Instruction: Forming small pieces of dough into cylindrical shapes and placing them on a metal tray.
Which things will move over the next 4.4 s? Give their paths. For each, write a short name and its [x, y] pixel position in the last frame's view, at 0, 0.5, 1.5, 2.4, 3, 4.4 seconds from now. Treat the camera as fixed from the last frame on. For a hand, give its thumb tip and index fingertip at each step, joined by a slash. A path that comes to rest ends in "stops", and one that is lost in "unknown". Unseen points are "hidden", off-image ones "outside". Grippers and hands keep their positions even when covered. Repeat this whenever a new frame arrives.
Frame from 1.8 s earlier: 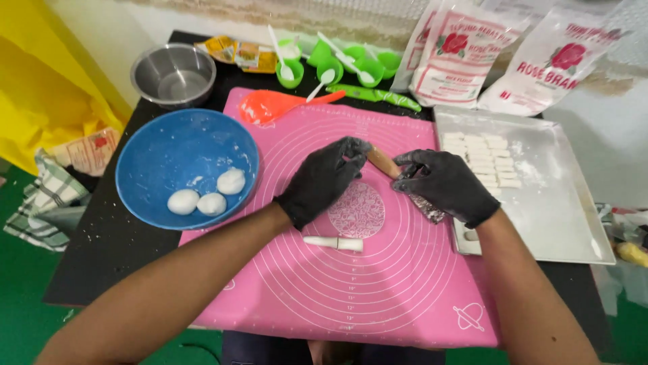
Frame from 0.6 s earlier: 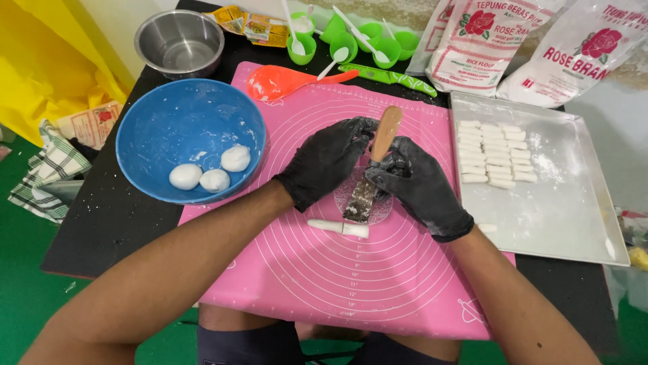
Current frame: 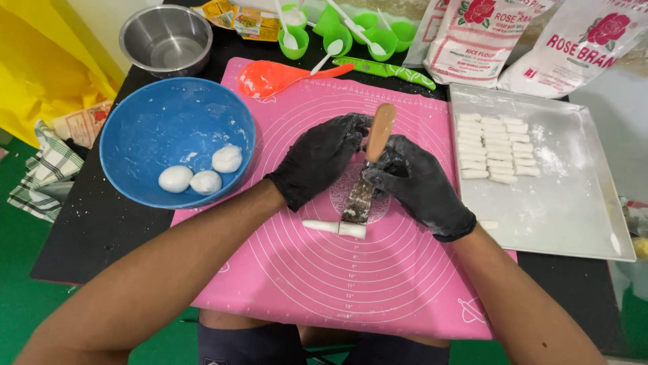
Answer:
metal scraper with wooden handle: [371, 162] [367, 173] [387, 160] [363, 222] [452, 107] [455, 116]
small white dough cylinder: [352, 230] [354, 238] [370, 221] [367, 289] [385, 141] [366, 134]
left hand: [361, 140]/[359, 117] [361, 138]/[362, 124] [366, 134]/[367, 115] [375, 134]/[375, 116] [370, 126]/[385, 135] [379, 133]/[373, 129]
right hand: [362, 178]/[368, 149] [362, 187]/[364, 163] [382, 174]/[382, 151] [367, 230]/[354, 205] [441, 114]/[450, 96] [433, 122]/[452, 109]

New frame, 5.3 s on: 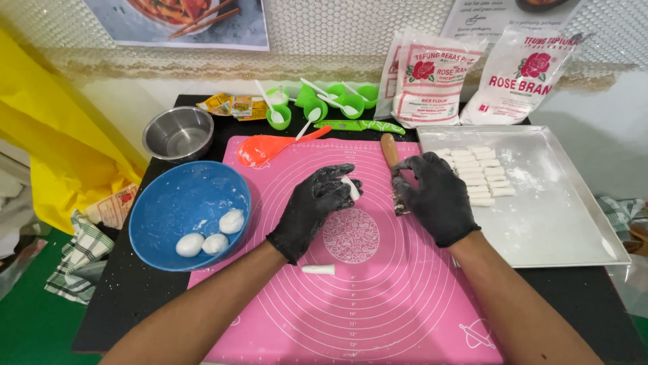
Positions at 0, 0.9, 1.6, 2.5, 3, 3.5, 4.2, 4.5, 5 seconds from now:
small white dough cylinder: [350, 188] [364, 185] [362, 188] [361, 189] [362, 192] [364, 197] [366, 198] [357, 194] [353, 191]
right hand: [399, 181]/[402, 168] [363, 194]/[374, 173] [363, 197]/[373, 180] [360, 198]/[366, 180] [360, 202]/[365, 180] [354, 209]/[361, 180] [355, 212]/[362, 182] [359, 205]/[365, 184] [357, 204]/[363, 181]

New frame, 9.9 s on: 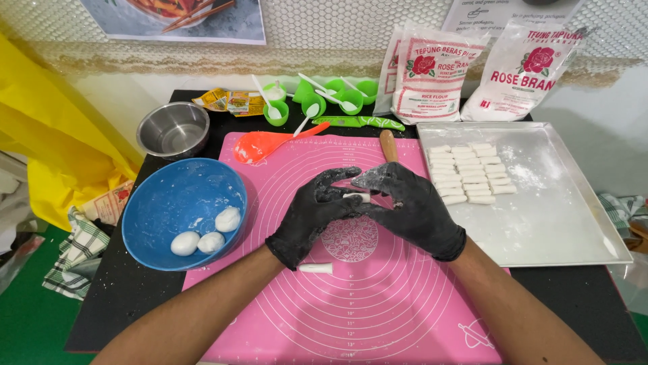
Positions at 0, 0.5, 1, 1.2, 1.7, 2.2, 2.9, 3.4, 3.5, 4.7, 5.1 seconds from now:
left hand: [361, 200]/[354, 168] [358, 190]/[358, 168] [352, 187]/[356, 165] [351, 187]/[355, 165] [353, 190]/[363, 166] [355, 192]/[362, 166] [344, 179]/[350, 163] [361, 203]/[355, 164] [360, 202]/[354, 162] [358, 198]/[353, 163] [366, 209]/[361, 171]

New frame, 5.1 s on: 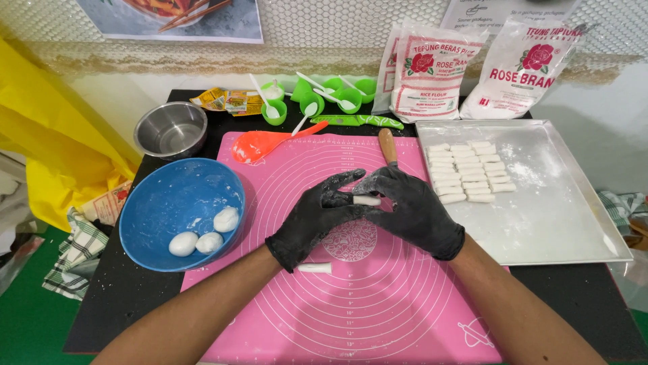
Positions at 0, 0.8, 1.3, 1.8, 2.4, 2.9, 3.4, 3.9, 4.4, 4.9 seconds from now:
small white dough cylinder: [367, 201] [362, 194] [361, 192] [364, 195] [365, 194] [364, 195] [462, 127] [523, 182] [511, 194] [509, 197]
left hand: [364, 207]/[359, 169] [358, 199]/[354, 165] [354, 198]/[352, 168] [356, 197]/[357, 168] [352, 194]/[353, 169] [345, 189]/[347, 161] [342, 189]/[343, 160] [345, 194]/[347, 165] stops
right hand: [358, 207]/[361, 187] [357, 206]/[360, 183] [359, 202]/[363, 185] [359, 205]/[363, 184] [361, 201]/[365, 186] [360, 202]/[363, 187] [454, 141]/[464, 122] [521, 191]/[525, 178] [510, 206]/[510, 188] [506, 207]/[510, 192]

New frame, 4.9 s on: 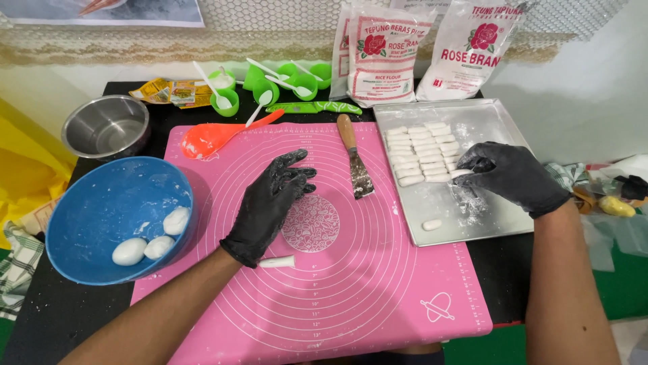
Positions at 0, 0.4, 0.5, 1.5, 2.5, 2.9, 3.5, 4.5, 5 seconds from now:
right hand: [460, 183]/[462, 168] [462, 183]/[462, 167] [463, 184]/[461, 169] [461, 182]/[461, 168] [474, 182]/[466, 167] [477, 180]/[467, 167] [479, 182]/[469, 167] [480, 171]/[469, 169] [486, 168]/[473, 163]

